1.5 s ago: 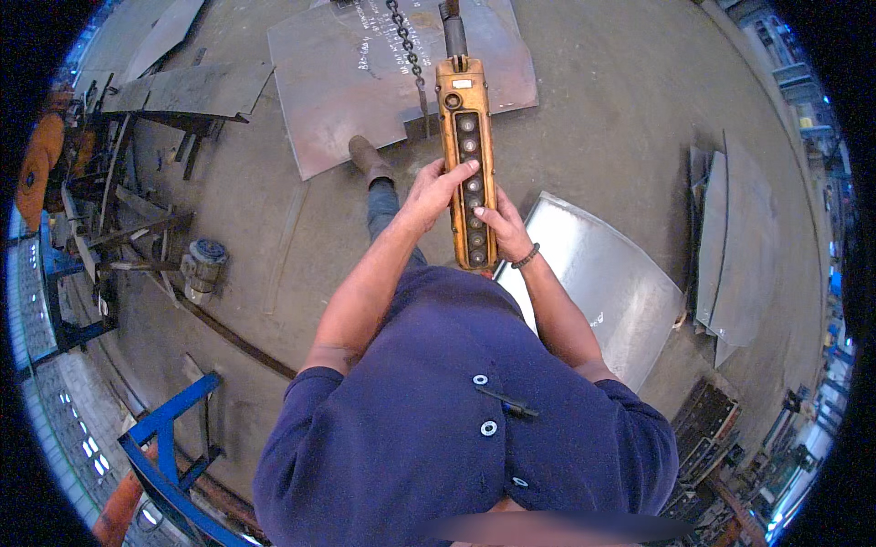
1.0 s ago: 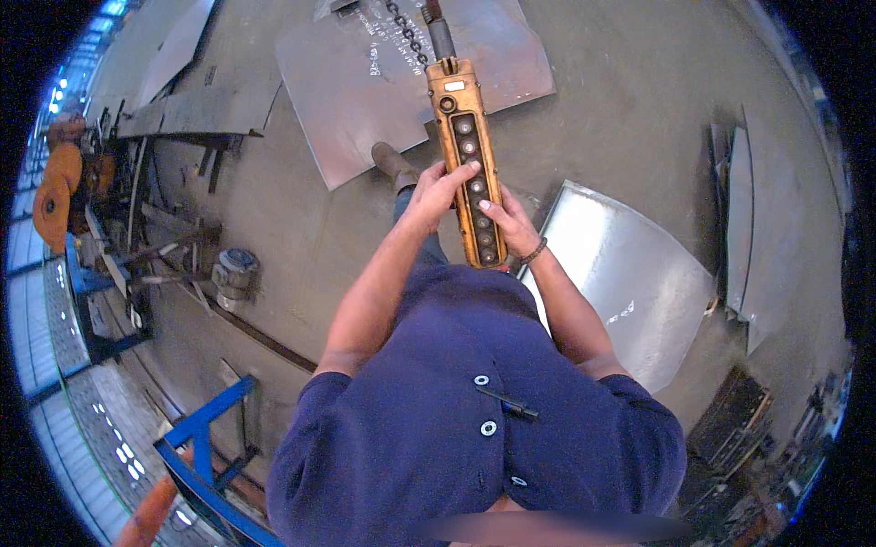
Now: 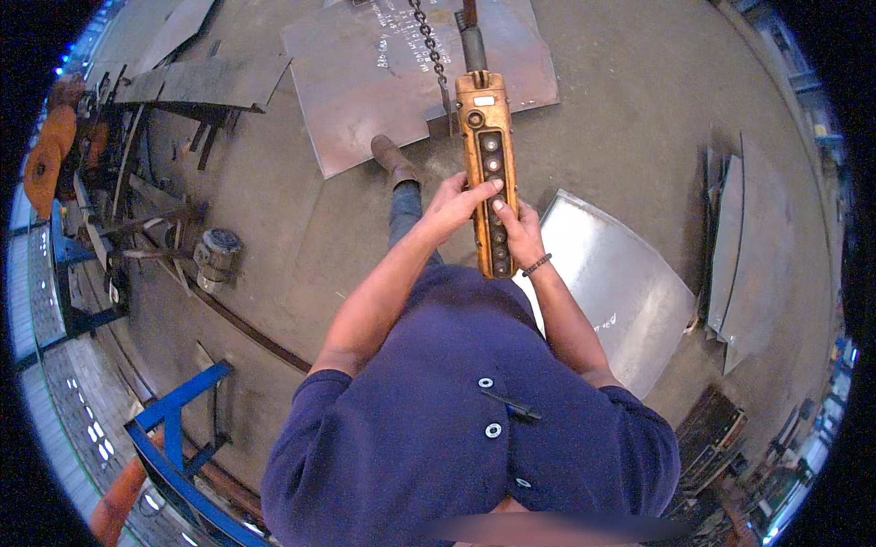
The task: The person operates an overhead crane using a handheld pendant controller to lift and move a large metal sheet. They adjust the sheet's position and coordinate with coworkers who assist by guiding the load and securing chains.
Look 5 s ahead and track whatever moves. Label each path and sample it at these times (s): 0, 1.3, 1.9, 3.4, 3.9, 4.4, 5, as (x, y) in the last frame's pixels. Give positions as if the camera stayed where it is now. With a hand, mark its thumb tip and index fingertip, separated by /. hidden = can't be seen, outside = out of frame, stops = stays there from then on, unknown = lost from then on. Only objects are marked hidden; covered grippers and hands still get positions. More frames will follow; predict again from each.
yellow crane pendant controller: (490, 175) (509, 186) (503, 188) (525, 207) (521, 207) (514, 209) (511, 217)
left hand: (498, 185)/(495, 182) (511, 199)/(510, 194) (503, 202)/(503, 196) (516, 224)/(515, 215) (513, 224)/(515, 213) (506, 224)/(511, 217) (505, 231)/(508, 222)
right hand: (498, 205)/(493, 204) (512, 218)/(507, 215) (505, 217)/(500, 215) (521, 238)/(516, 236) (521, 240)/(515, 240) (512, 242)/(512, 239) (511, 248)/(506, 246)

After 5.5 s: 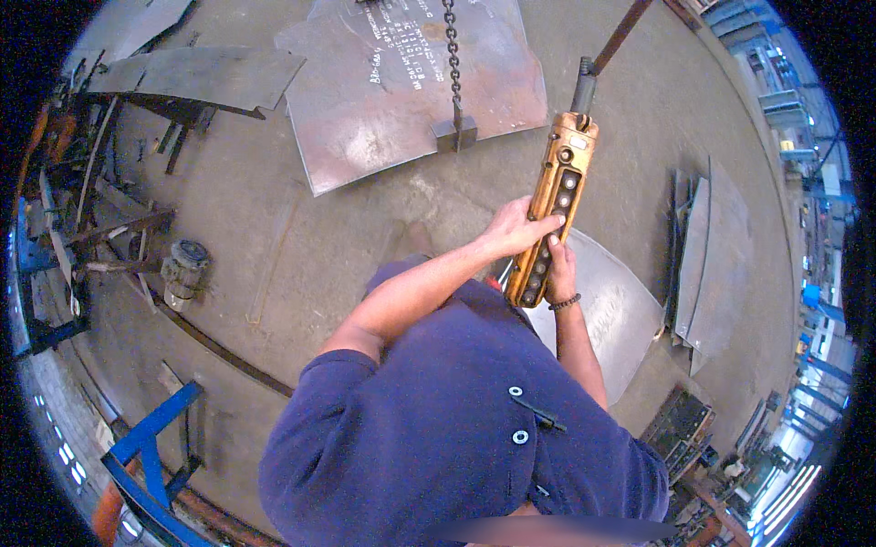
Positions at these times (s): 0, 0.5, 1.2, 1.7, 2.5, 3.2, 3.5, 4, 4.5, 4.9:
yellow crane pendant controller: (553, 209) (548, 216) (526, 213) (512, 180) (543, 127) (596, 125) (616, 132) (631, 142) (656, 136) (637, 130)
left hand: (558, 224)/(548, 212) (555, 229)/(546, 219) (534, 224)/(521, 217) (515, 184)/(508, 176) (554, 130)/(546, 125) (606, 127)/(585, 119) (625, 131)/(609, 137) (656, 185)/(626, 157) (680, 197)/(647, 145) (665, 174)/(631, 146)
right hand: (552, 238)/(538, 238) (550, 246)/(537, 241) (530, 243)/(517, 234) (526, 220)/(512, 206) (561, 187)/(540, 163) (624, 166)/(597, 159) (644, 164)/(619, 168) (661, 165)/(621, 171) (690, 176)/(651, 150) (669, 200)/(642, 155)

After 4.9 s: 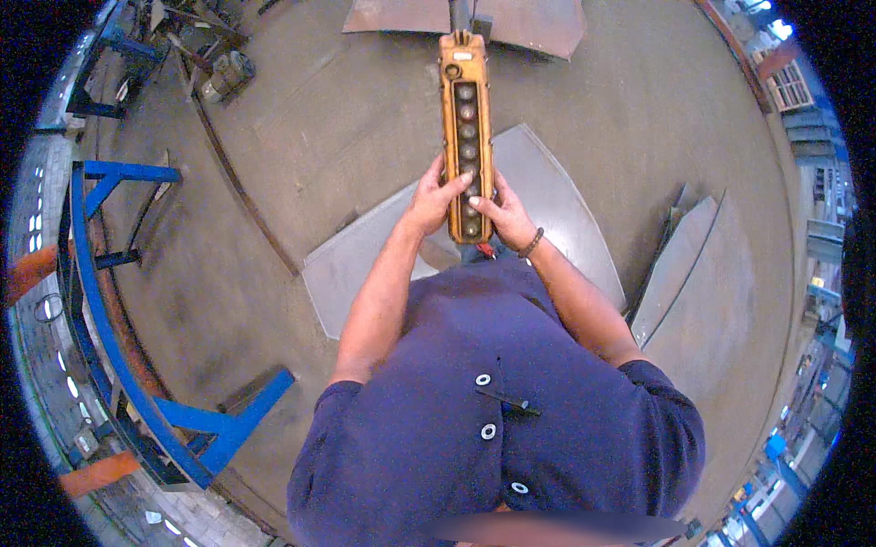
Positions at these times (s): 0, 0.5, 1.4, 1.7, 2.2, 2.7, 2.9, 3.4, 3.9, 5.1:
yellow crane pendant controller: (467, 138) (470, 139) (452, 132) (457, 107) (462, 105) (457, 105) (457, 106) (452, 110) (452, 108) (442, 118)
left hand: (471, 178)/(464, 152) (464, 173)/(457, 144) (453, 169)/(458, 145) (453, 143)/(458, 120) (457, 141)/(458, 116) (457, 140)/(456, 119) (456, 141)/(455, 117) (449, 145)/(452, 121) (445, 142)/(451, 120) (430, 150)/(434, 129)
right hand: (472, 204)/(481, 166) (456, 213)/(476, 165) (447, 214)/(468, 152) (449, 194)/(470, 129) (453, 191)/(471, 131) (453, 191)/(472, 131) (453, 191)/(473, 129) (442, 194)/(468, 132) (431, 194)/(461, 137) (448, 198)/(463, 169)

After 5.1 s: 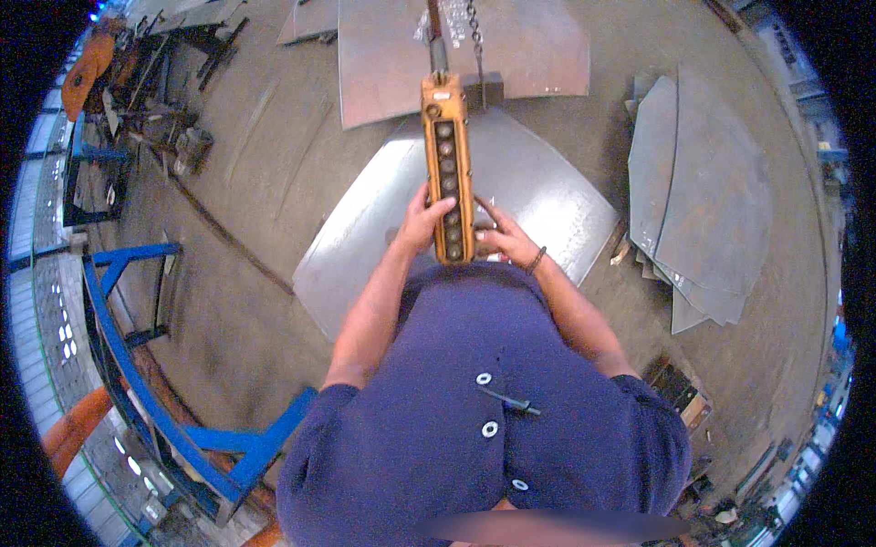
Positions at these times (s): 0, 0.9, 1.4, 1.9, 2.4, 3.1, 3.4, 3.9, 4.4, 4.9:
yellow crane pendant controller: (449, 168) (431, 199) (437, 210) (504, 141) (541, 126) (560, 116) (566, 116) (524, 75) (498, 79) (478, 44)
lifting chain with plate clamps: (475, 33) (475, 33) (475, 33) (475, 33) (475, 33) (475, 33) (475, 33) (475, 33) outside outside
left hand: (451, 202)/(445, 179) (447, 244)/(420, 211) (461, 255)/(425, 227) (532, 170)/(494, 155) (560, 149)/(530, 137) (579, 136)/(551, 126) (588, 135)/(559, 128) (549, 88)/(526, 87) (529, 89)/(502, 92) (500, 62)/(472, 59)
right hand: (480, 238)/(481, 204) (559, 273)/(563, 255) (591, 303)/(592, 293) (618, 205)/(615, 198) (632, 186)/(629, 181) (640, 172)/(636, 168) (649, 173)/(645, 167) (575, 33)/(572, 22) outside outside

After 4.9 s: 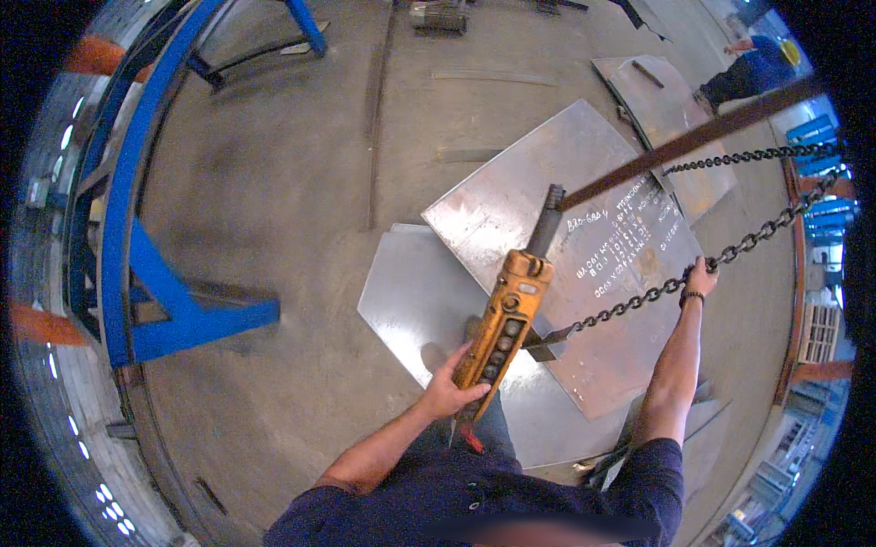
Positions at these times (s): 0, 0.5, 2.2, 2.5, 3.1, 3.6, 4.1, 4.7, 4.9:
yellow crane pendant controller: (502, 335) (510, 318) (591, 337) (631, 350) (636, 346) (640, 367) (629, 388) (635, 402) (637, 405)
lifting chain with plate clamps: (706, 267) (702, 268) (687, 327) (698, 323) (694, 339) (712, 302) (696, 317) (698, 311) (710, 325)
left hand: (488, 388)/(474, 343) (496, 371)/(477, 328) (594, 379)/(579, 343) (626, 407)/(608, 350) (632, 392)/(610, 350) (619, 432)/(615, 382) (609, 460)/(608, 401) (621, 470)/(611, 410) (627, 471)/(612, 413)
right hand: (700, 255)/(702, 259) (686, 273)/(687, 276) (664, 255)/(665, 256) (659, 252)/(661, 252) (645, 266)/(648, 266) (650, 254)/(656, 251) (650, 252)/(656, 251) (667, 243)/(671, 241) (682, 247)/(682, 249)

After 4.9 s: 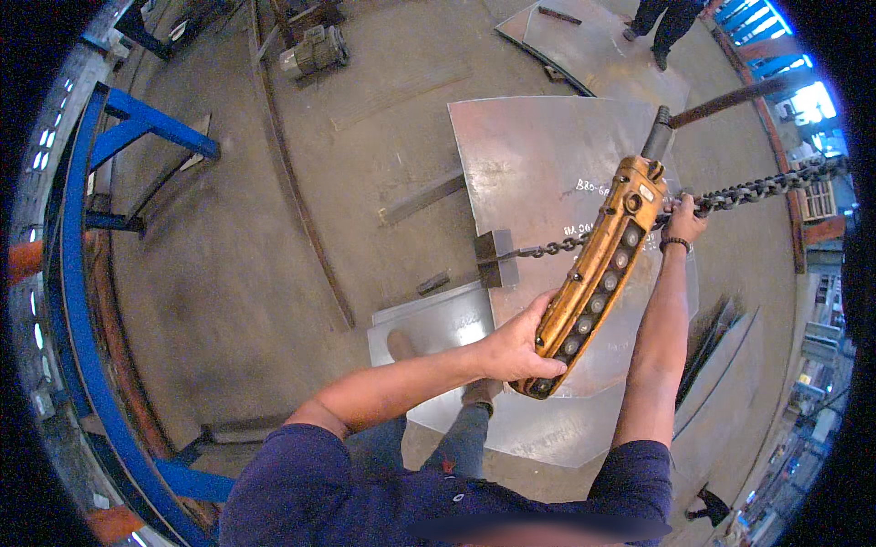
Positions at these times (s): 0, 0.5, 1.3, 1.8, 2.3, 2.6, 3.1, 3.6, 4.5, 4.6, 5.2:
yellow crane pendant controller: (597, 280) (599, 276) (591, 284) (590, 284) (582, 282) (558, 272) (541, 225) (537, 253) (523, 258) (518, 253) (507, 250)
lifting chain with plate clamps: (693, 205) (682, 217) (630, 215) (713, 211) (713, 249) (693, 260) (717, 244) (708, 282) (687, 261) (680, 250) (655, 197)
left hand: (566, 369)/(566, 287) (575, 369)/(572, 292) (534, 360)/(561, 288) (517, 351)/(552, 288) (501, 333)/(548, 277) (472, 329)/(519, 267) (424, 272)/(492, 215) (431, 306)/(491, 242) (434, 324)/(480, 251) (431, 319)/(477, 247) (421, 324)/(465, 253)
right hand: (684, 193)/(684, 197) (672, 203)/(677, 207) (678, 198)/(682, 200) (672, 211)/(672, 214) (683, 234)/(681, 236) (675, 243)/(671, 245) (702, 228)/(694, 227) (705, 258)/(694, 270) (677, 240)/(673, 249) (667, 230)/(664, 239) (635, 180)/(631, 190)

